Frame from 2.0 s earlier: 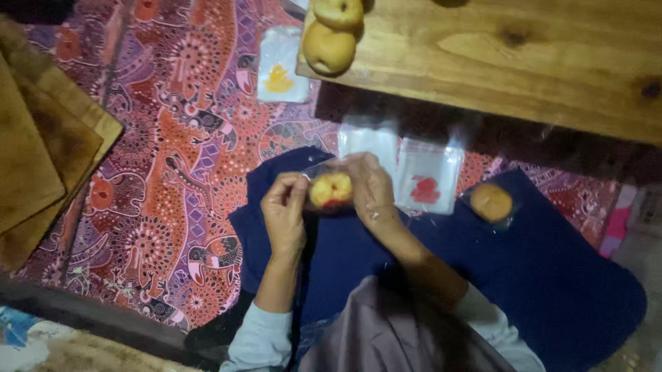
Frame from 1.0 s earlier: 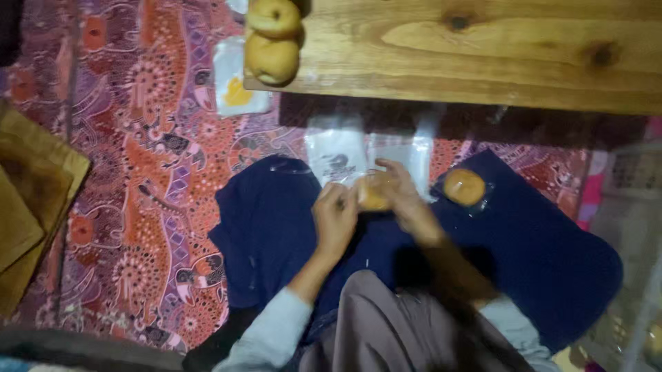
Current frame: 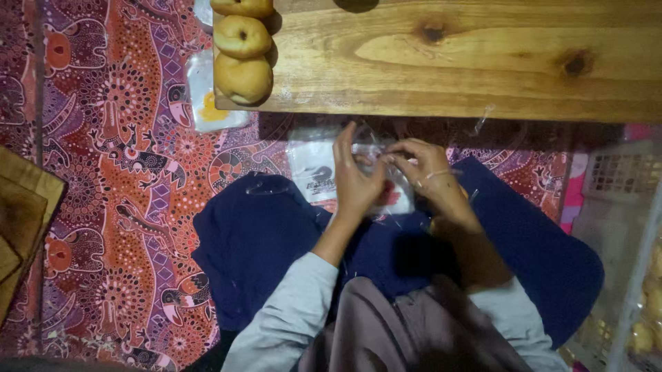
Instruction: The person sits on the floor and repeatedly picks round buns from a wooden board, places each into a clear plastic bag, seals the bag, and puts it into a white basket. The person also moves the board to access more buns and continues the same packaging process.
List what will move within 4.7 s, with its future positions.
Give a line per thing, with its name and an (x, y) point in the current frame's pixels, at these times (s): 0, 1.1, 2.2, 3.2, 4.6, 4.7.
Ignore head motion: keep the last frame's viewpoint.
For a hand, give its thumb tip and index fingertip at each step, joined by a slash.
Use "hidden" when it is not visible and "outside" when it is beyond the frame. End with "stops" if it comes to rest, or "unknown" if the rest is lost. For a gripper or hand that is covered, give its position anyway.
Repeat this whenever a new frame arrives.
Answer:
bun in red-logo bag: (436, 224) (436, 224) (436, 224) (436, 224) (435, 208) (440, 206)
round golden bun: hidden outside (271, 173) (267, 211) (636, 197) outside
clear bag with red logo: (383, 181) (202, 60) (250, 187) (252, 209) (640, 197) outside
left hand: (378, 159)/(358, 130) (162, 64)/(175, 48) (256, 205)/(261, 200) (254, 247)/(248, 235) (440, 220)/(432, 185) (448, 217)/(440, 188)
right hand: (392, 156)/(391, 149) outside (287, 184)/(276, 164) (283, 253)/(276, 213) (637, 201)/(654, 182) outside

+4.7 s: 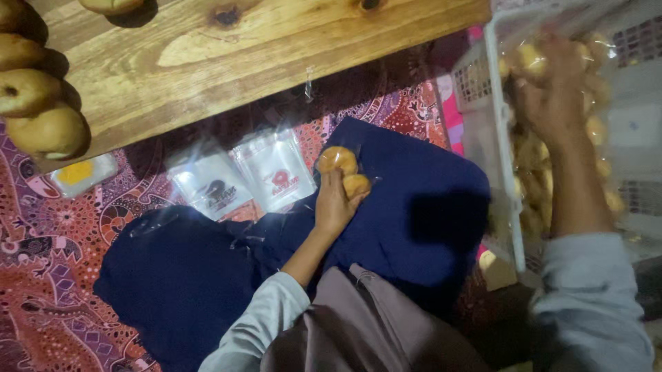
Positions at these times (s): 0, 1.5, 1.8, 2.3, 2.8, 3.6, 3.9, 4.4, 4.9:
bun in red-logo bag: (356, 186) (507, 111) (507, 111) (507, 111) (507, 111) (507, 111) (507, 111) hidden hidden
bun in red-logo bag: (337, 161) (376, 176) (531, 153) (524, 151) stops
round golden bun: (530, 60) (502, 75) (502, 75) (502, 75) (502, 75) (502, 75) (502, 75) hidden hidden
clear bag with red logo: (530, 60) (503, 71) (503, 71) (503, 71) (503, 71) (503, 71) (503, 71) hidden hidden
clear bag with red logo: (275, 172) (275, 172) (275, 172) (286, 173) (273, 175) (293, 172) (264, 196) (163, 193) (237, 218)
left hand: (362, 195)/(343, 171) (344, 150)/(388, 158) (389, 190)/(403, 209) (298, 177)/(296, 177) (259, 169)/(255, 161) (305, 174)/(308, 161) (239, 172)/(214, 151) (141, 191)/(101, 172) (125, 198)/(143, 178)
right hand: (521, 87)/(532, 57) (412, 188)/(413, 162) (499, 167)/(527, 137) (547, 71)/(544, 68) (453, 128)/(435, 124) (345, 160)/(347, 121) (279, 176)/(268, 166) (175, 203)/(151, 180) (226, 191)/(185, 131)

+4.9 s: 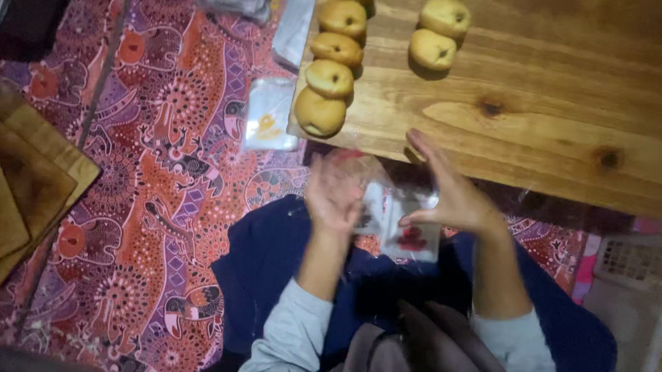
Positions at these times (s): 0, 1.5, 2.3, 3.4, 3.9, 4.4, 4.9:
round golden bun: (432, 50) (432, 50) (411, 70) (292, 282) (296, 290) (320, 273) (315, 273)
clear bag with dark logo: (370, 210) (366, 211) (307, 146) (294, 266) (292, 277) (319, 266) (315, 274)
left hand: (324, 164)/(348, 158) (355, 178)/(353, 165) (267, 136)/(291, 127) (276, 241)/(283, 232) (277, 264)/(276, 251) (297, 248)/(301, 244) (289, 273)/(290, 284)
right hand: (408, 205)/(415, 144) (380, 197)/(375, 181) (402, 91)/(426, 67) (302, 255)/(302, 244) (323, 263)/(317, 236) (341, 229)/(329, 230) (342, 257)/(345, 254)

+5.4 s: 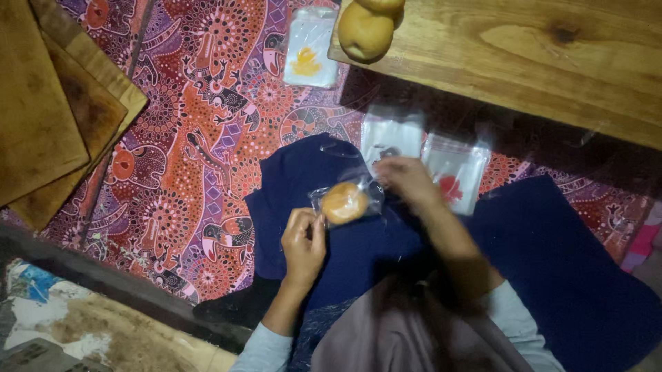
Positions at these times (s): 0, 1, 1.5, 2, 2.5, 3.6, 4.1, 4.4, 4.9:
round golden bun: (343, 203) (528, 204) stops
clear bag with dark logo: (345, 202) (530, 204) stops
round golden bun: outside outside outside outside (406, 113) (386, 217) (407, 208) (382, 210) (425, 176)
clear bag with dark logo: (390, 143) (404, 141) (418, 126) (336, 81) (321, 84) (383, 213) (384, 209) (385, 206) (426, 176)
left hand: (320, 215)/(316, 224) (400, 147)/(402, 134) (395, 125)/(396, 110) (346, 89)/(337, 73) (305, 93)/(320, 69) (379, 182)/(384, 181) (398, 188)/(401, 184) (375, 171)/(381, 163) (386, 177)/(385, 187)
right hand: (385, 171)/(381, 167) (415, 135)/(434, 123) (416, 126)/(411, 103) outside (412, 134)/(443, 86) (423, 165)/(414, 137) (435, 131)/(447, 108) (383, 170)/(385, 165) (460, 181)/(457, 187)

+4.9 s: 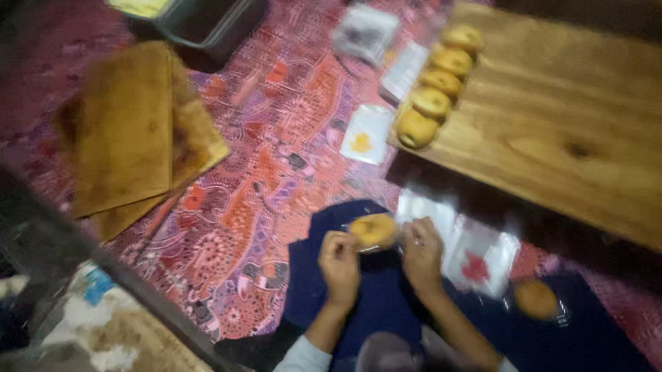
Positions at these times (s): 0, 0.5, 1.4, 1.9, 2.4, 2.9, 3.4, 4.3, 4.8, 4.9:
round golden bun: (372, 230) (446, 228) (531, 273) (632, 355) hidden hidden hidden hidden hidden hidden
clear bag with dark logo: (372, 230) (450, 227) (539, 271) (634, 353) hidden hidden hidden hidden hidden hidden
round golden bun: (417, 127) (417, 127) (417, 127) (417, 127) (417, 127) (417, 127) (417, 127) (299, 186) (305, 183) (300, 190)
clear bag with dark logo: (426, 215) (426, 215) (426, 215) (426, 215) (364, 208) (380, 244) (337, 199) (223, 179) (290, 179) (288, 188)
left hand: (347, 240)/(347, 249) (424, 257)/(423, 253) (495, 281)/(510, 276) (338, 187)/(334, 175) (361, 201)/(366, 188) (379, 217)/(364, 189) (371, 218)/(361, 205) (238, 185)/(250, 167) (348, 225)/(296, 197) (356, 249)/(315, 210)
right hand: (405, 234)/(405, 240) (459, 244)/(446, 236) (538, 320)/(591, 282) (648, 355)/outside unknown

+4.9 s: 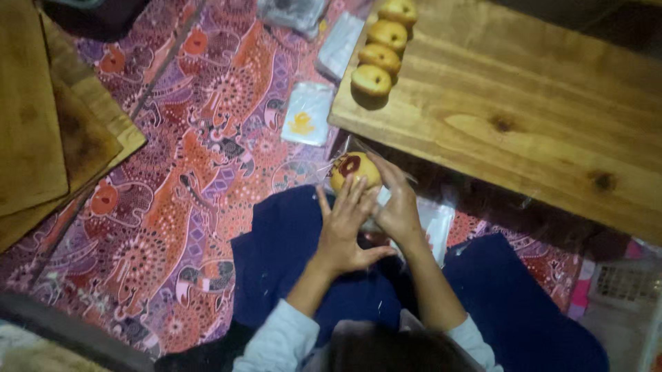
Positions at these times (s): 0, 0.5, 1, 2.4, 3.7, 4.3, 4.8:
round golden bun: (355, 174) (313, 248) (307, 244) (335, 240) (477, 268) stops
clear bag with dark logo: (350, 170) (321, 235) (313, 231) (336, 238) (478, 269) stops
clear bag with dark logo: (370, 205) (370, 205) (370, 205) (370, 205) hidden (366, 171) (316, 156)
round golden bun: (371, 80) (371, 80) (371, 80) (371, 80) (371, 80) (371, 80) (386, 97)
left hand: (388, 244)/(357, 195) (295, 219)/(303, 214) (291, 227)/(298, 217) (318, 239)/(316, 247) (413, 203)/(415, 192) (345, 170)/(338, 147) (277, 137)/(295, 133)
right hand: (364, 197)/(374, 159) (326, 238)/(331, 236) (356, 203)/(356, 188) (367, 236)/(368, 237) (367, 202)/(368, 188) (366, 197)/(373, 172) (380, 103)/(397, 96)

